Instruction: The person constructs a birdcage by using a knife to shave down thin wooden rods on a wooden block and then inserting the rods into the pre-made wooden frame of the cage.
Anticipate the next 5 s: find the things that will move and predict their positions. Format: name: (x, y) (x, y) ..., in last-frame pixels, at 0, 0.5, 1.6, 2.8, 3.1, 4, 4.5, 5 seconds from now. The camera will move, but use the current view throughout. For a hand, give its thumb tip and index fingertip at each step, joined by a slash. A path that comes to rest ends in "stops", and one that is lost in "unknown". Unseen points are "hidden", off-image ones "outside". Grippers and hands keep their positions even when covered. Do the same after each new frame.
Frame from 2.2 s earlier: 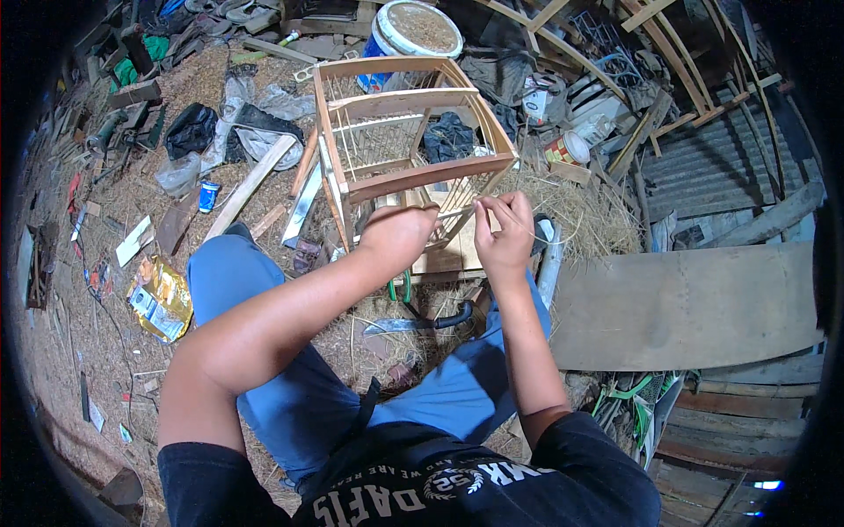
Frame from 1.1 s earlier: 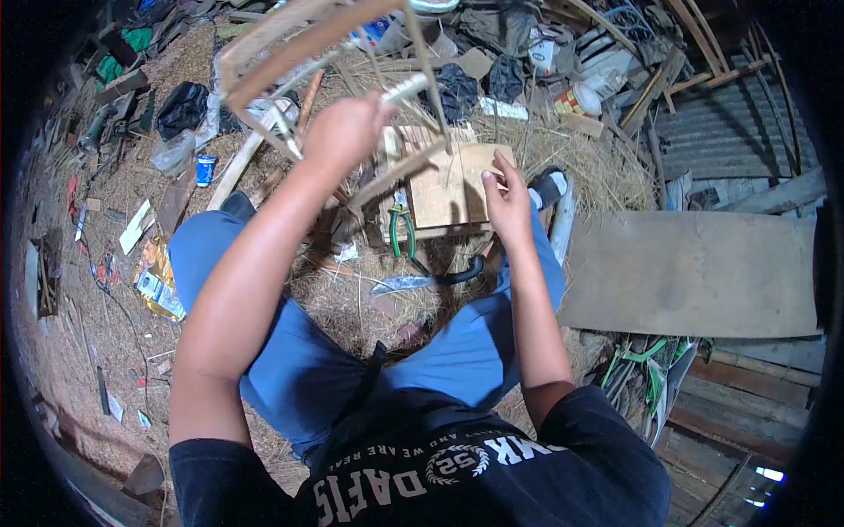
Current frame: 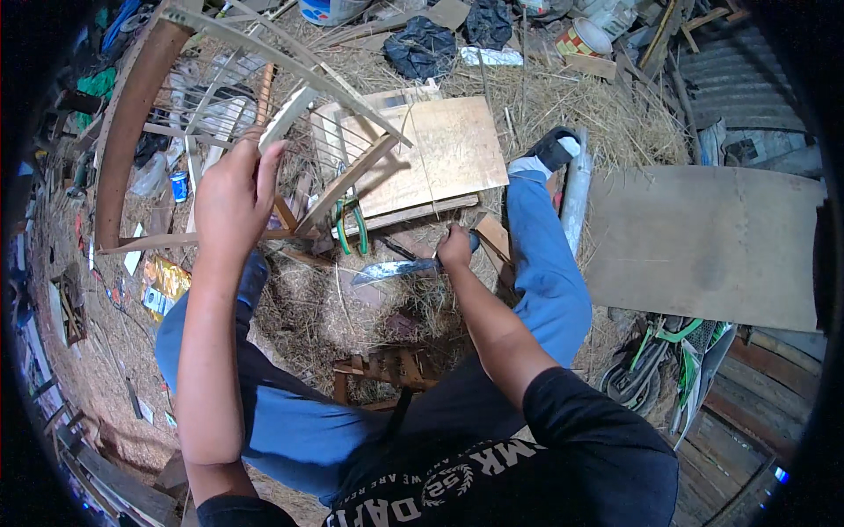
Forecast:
wooden birdcage frame: (237, 138) (211, 169) (258, 150) (238, 159) (239, 163) (266, 161) (280, 181) (306, 180)
thin wooden rod: hidden hidden hidden (515, 210) (583, 175) (658, 206) (559, 240) (540, 243)
left hand: (277, 147)/(259, 146) (235, 172)/(222, 175) (265, 199)/(253, 182) (295, 177)/(277, 172) (303, 177)/(285, 168) (374, 217)/(344, 214) (400, 243)/(388, 237) (408, 246)/(399, 240)
right hand: (446, 235)/(451, 227) (432, 257)/(433, 255) (476, 195)/(478, 193) (555, 180)/(550, 163) (552, 182)/(541, 170) (566, 218)/(569, 208) (489, 239)/(493, 232) (495, 239)/(497, 235)

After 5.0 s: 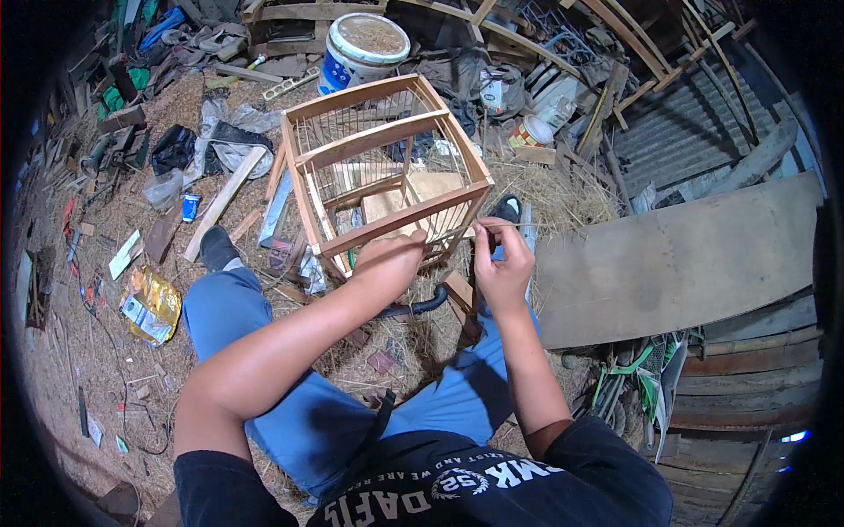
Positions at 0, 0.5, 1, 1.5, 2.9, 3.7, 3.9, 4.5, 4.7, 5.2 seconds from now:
wooden birdcage frame: (385, 178) (388, 179) (394, 180) (405, 180) (241, 182) (247, 209) stops
thin wooden rod: (508, 228) (507, 232) (489, 226) (471, 233) (434, 251) (372, 276) (350, 261) (322, 244) (324, 248) (366, 230)
left hand: (419, 250)/(410, 249) (421, 253)/(411, 252) (426, 247)/(416, 245) (429, 253)/(424, 244) (272, 227)/(264, 227) (347, 277)/(344, 272) (339, 264)/(337, 260) (321, 260)/(316, 261) (328, 260)/(322, 261) (373, 234)/(367, 239)
right hand: (482, 228)/(483, 226) (478, 233)/(481, 231) (477, 231)/(480, 228) (476, 237)/(478, 233) (436, 236)/(430, 242) (400, 279)/(399, 275) (418, 301)/(422, 296) (408, 316)/(411, 303) (377, 306)/(381, 291) (408, 312)/(411, 307)

